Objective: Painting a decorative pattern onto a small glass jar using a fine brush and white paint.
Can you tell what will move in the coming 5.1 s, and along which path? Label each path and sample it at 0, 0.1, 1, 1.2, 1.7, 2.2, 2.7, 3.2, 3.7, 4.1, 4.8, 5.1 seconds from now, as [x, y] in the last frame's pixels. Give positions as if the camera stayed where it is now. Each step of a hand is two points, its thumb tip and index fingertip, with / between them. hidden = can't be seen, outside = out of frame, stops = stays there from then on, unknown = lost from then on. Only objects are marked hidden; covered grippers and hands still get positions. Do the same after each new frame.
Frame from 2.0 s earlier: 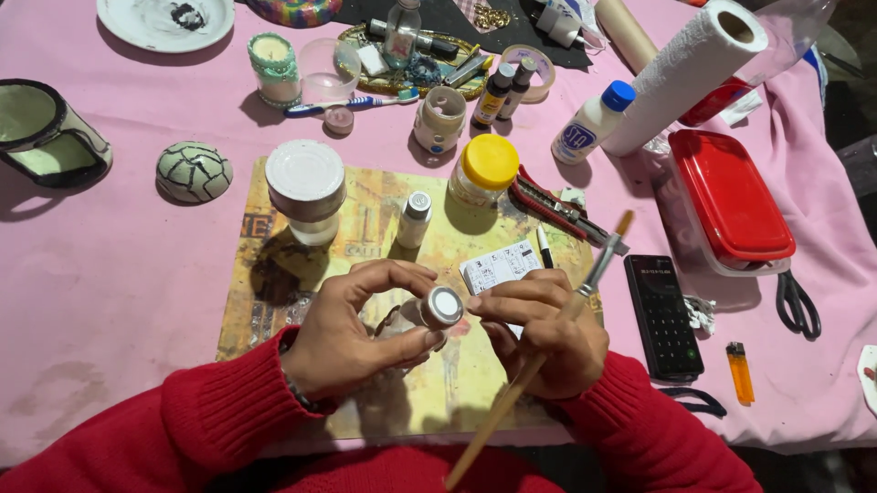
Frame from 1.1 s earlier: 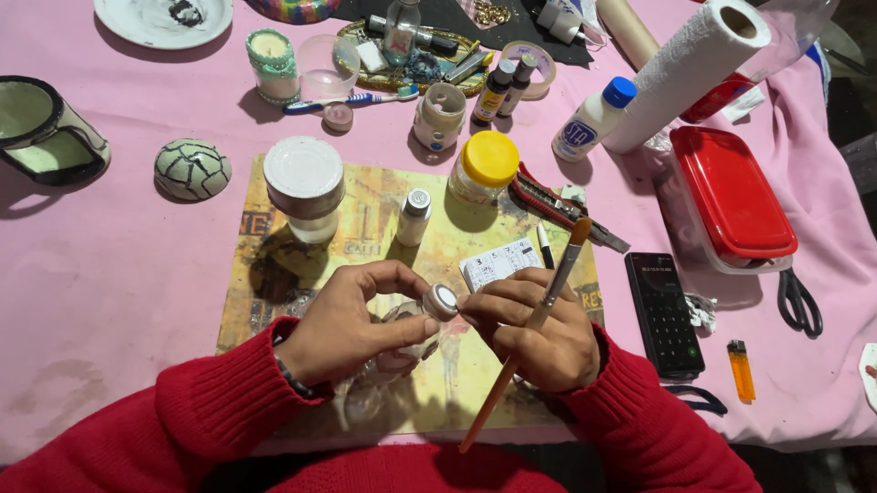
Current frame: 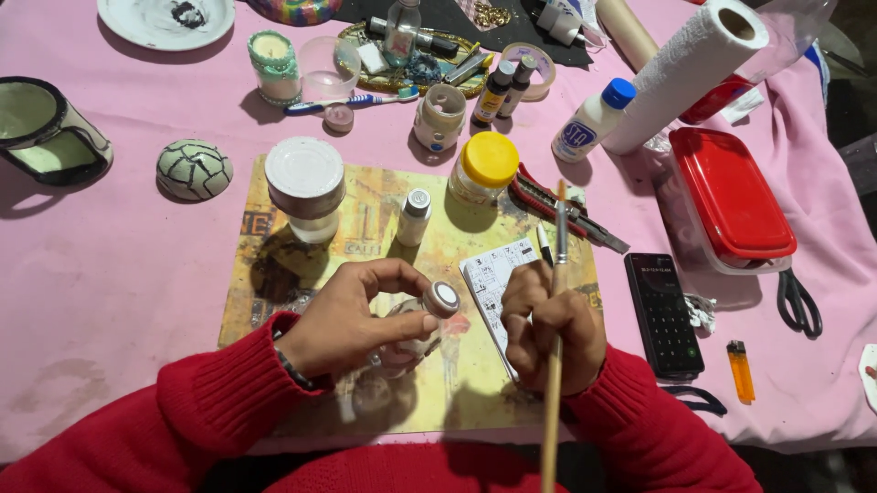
small glass bottle with heart decoration: [415, 330] [416, 331] [415, 334] [413, 335] [410, 338] [408, 340] [406, 344] [406, 345] [410, 338] [411, 334] [409, 346] [410, 349]
wooden-handled paintbrush: [556, 342] [560, 342] [531, 328] [530, 332] [533, 338] [532, 339] [559, 349] [536, 334] [528, 331] [564, 347] [536, 330] [524, 326]
left hand: [431, 321]/[434, 306] [427, 325]/[433, 301] [435, 326]/[436, 313] [434, 324]/[434, 311] [432, 329]/[435, 318] [429, 328]/[432, 317] [427, 332]/[432, 316] [429, 329]/[431, 314] [433, 328]/[431, 311] [431, 323]/[430, 310] [431, 342]/[437, 326] [432, 344]/[436, 327]
right hand: [501, 328]/[537, 323] [508, 318]/[539, 322] [467, 311]/[503, 295] [468, 310]/[507, 299] [470, 316]/[504, 303] [469, 317]/[502, 305] [511, 322]/[544, 315] [465, 336]/[514, 319] [461, 328]/[499, 332] [524, 372]/[552, 323] [468, 350]/[518, 335] [457, 350]/[499, 330]

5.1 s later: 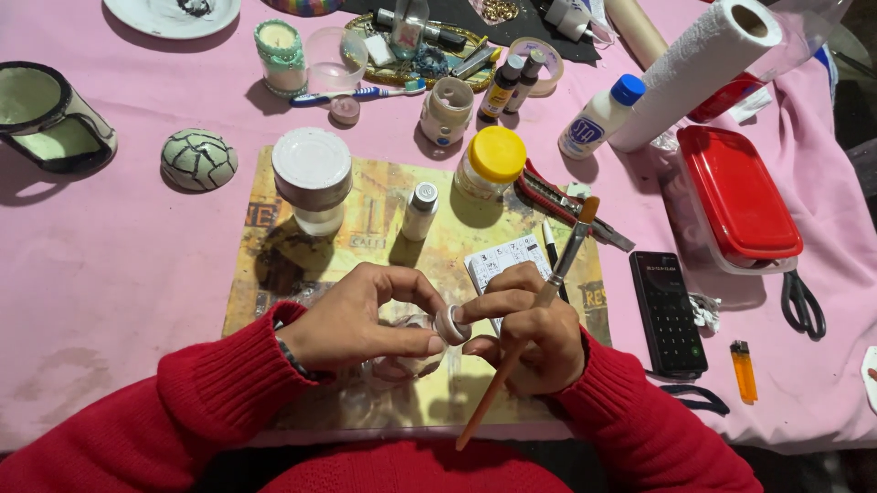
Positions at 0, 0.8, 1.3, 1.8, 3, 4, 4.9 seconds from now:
small glass bottle with heart decoration: [414, 346] [414, 350] [413, 351] [410, 348] [400, 308] stops
wooden-handled paintbrush: [529, 325] [535, 337] [543, 341] [532, 333] [519, 340] [538, 329] [524, 342]
left hand: [436, 342]/[440, 324] [437, 351]/[444, 327] [435, 347]/[444, 324] [431, 340]/[440, 321] [427, 328]/[428, 295] stops
right hand: [461, 348]/[504, 328] [464, 362]/[507, 342] [462, 344]/[513, 342] [467, 345]/[511, 332] [466, 328]/[492, 313] [489, 305]/[509, 289] [456, 329]/[489, 331]

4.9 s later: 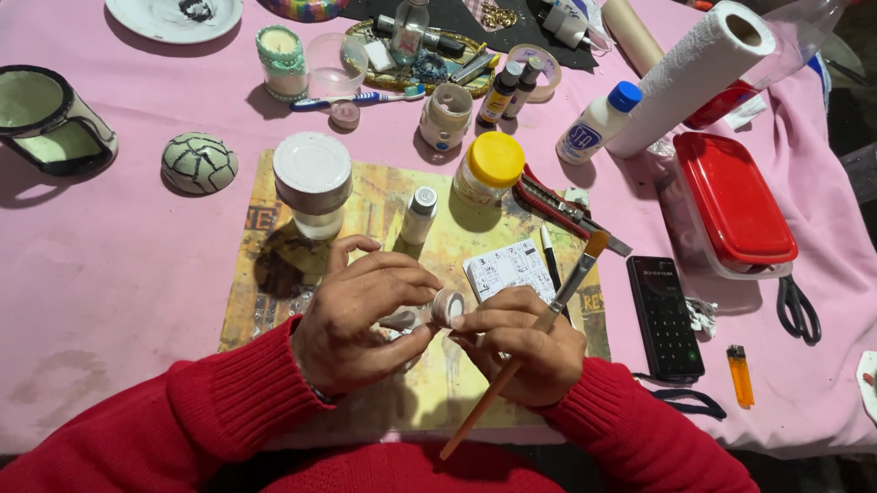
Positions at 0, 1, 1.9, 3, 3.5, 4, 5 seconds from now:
wooden-handled paintbrush: [523, 346] [521, 341] [522, 338] [514, 333] [518, 338] [515, 332] [510, 330]
right hand: [456, 334]/[489, 336] [451, 333]/[490, 336] [447, 333]/[483, 335] [444, 330]/[484, 321] [466, 335]/[487, 325] [443, 328]/[487, 324] [442, 326]/[478, 317]

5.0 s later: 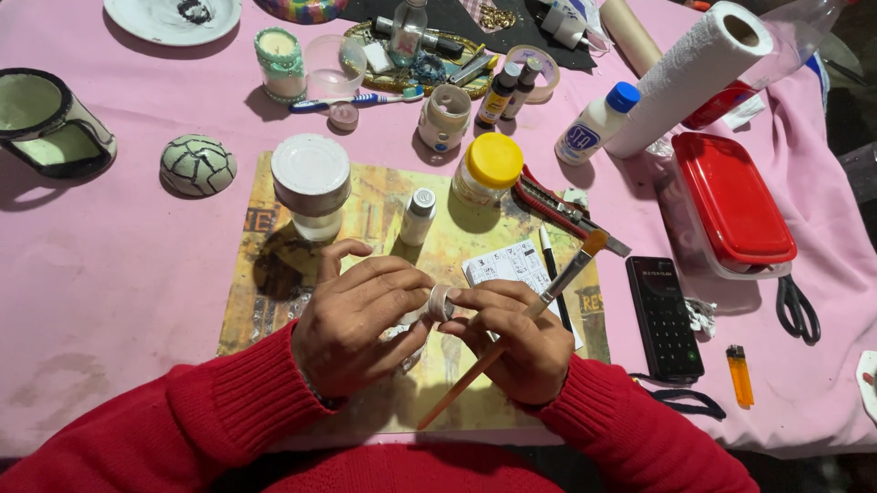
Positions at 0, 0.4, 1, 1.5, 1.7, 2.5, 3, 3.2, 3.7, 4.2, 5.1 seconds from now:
right hand: [443, 326]/[479, 317] [443, 326]/[482, 324] [449, 325]/[477, 325] [443, 325]/[476, 323] [450, 324]/[479, 332] [445, 327]/[481, 326] [446, 323]/[484, 324] [449, 328]/[486, 329] [449, 330]/[493, 328] [451, 315]/[476, 320] [461, 318]/[500, 324]

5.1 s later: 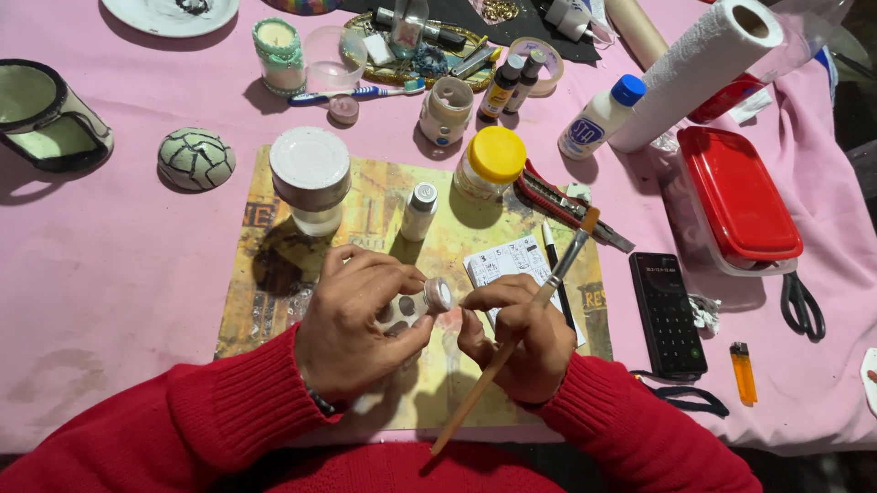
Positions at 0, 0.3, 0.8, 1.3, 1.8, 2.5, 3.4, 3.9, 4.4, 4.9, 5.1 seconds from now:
small glass bottle with heart decoration: [399, 311] [403, 313] [400, 311] [404, 316] [408, 317] [412, 303] [413, 307] [412, 308] [416, 315] [416, 327] [417, 327]
wooden-handled paintbrush: [515, 333] [526, 330] [536, 351] [522, 337] [552, 336] [542, 368] [520, 346] [542, 338] [525, 344] [566, 323] [558, 325]
left hand: [429, 320]/[418, 288] [429, 327]/[421, 299] [428, 318]/[416, 290] [432, 329]/[424, 300] [434, 325]/[427, 297] [433, 328]/[433, 297] [431, 330]/[433, 298] [438, 334]/[434, 302] [436, 331]/[434, 298] [424, 313]/[423, 285] [424, 308]/[424, 285]
right hand: [462, 314]/[502, 320] [477, 304]/[519, 310] [496, 326]/[523, 344] [460, 326]/[505, 331] [475, 325]/[531, 332] [477, 363]/[499, 360] [455, 345]/[477, 323] [494, 326]/[518, 314] [488, 335]/[508, 308] [496, 306]/[532, 315] [490, 309]/[523, 314]

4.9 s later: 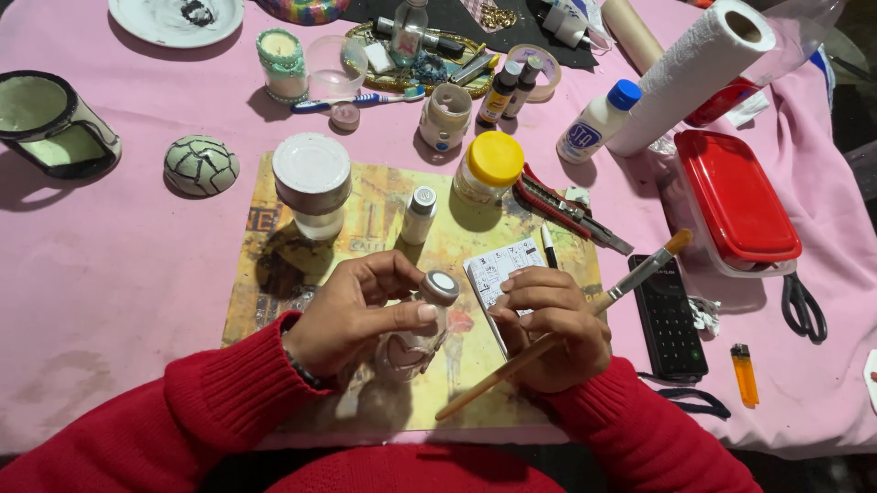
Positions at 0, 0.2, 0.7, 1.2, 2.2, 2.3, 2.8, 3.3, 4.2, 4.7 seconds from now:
small glass bottle with heart decoration: [415, 330] [417, 330] [414, 326] [415, 301] [419, 288] [419, 288] [406, 278] [411, 268] [410, 270] [387, 103]
wooden-handled paintbrush: [563, 325] [555, 327] [553, 312] [496, 324] [503, 323] [505, 324] [502, 327] [496, 316] [558, 322] [575, 302]
left hand: [424, 316]/[422, 288] [423, 311]/[424, 288] [421, 299]/[421, 285] [407, 266]/[423, 259] [391, 249]/[400, 258] [391, 248]/[406, 257] [388, 242]/[396, 231] [399, 241]/[388, 232] [422, 258]/[397, 209] [408, 99]/[402, 16]
right hand: [494, 308]/[529, 317] [489, 312]/[520, 316] [499, 307]/[526, 295] [426, 383]/[477, 300] [440, 340]/[494, 283] [446, 336]/[499, 283] [446, 348]/[498, 291] [447, 310]/[485, 278] [554, 292]/[550, 254] [553, 266]/[560, 248]

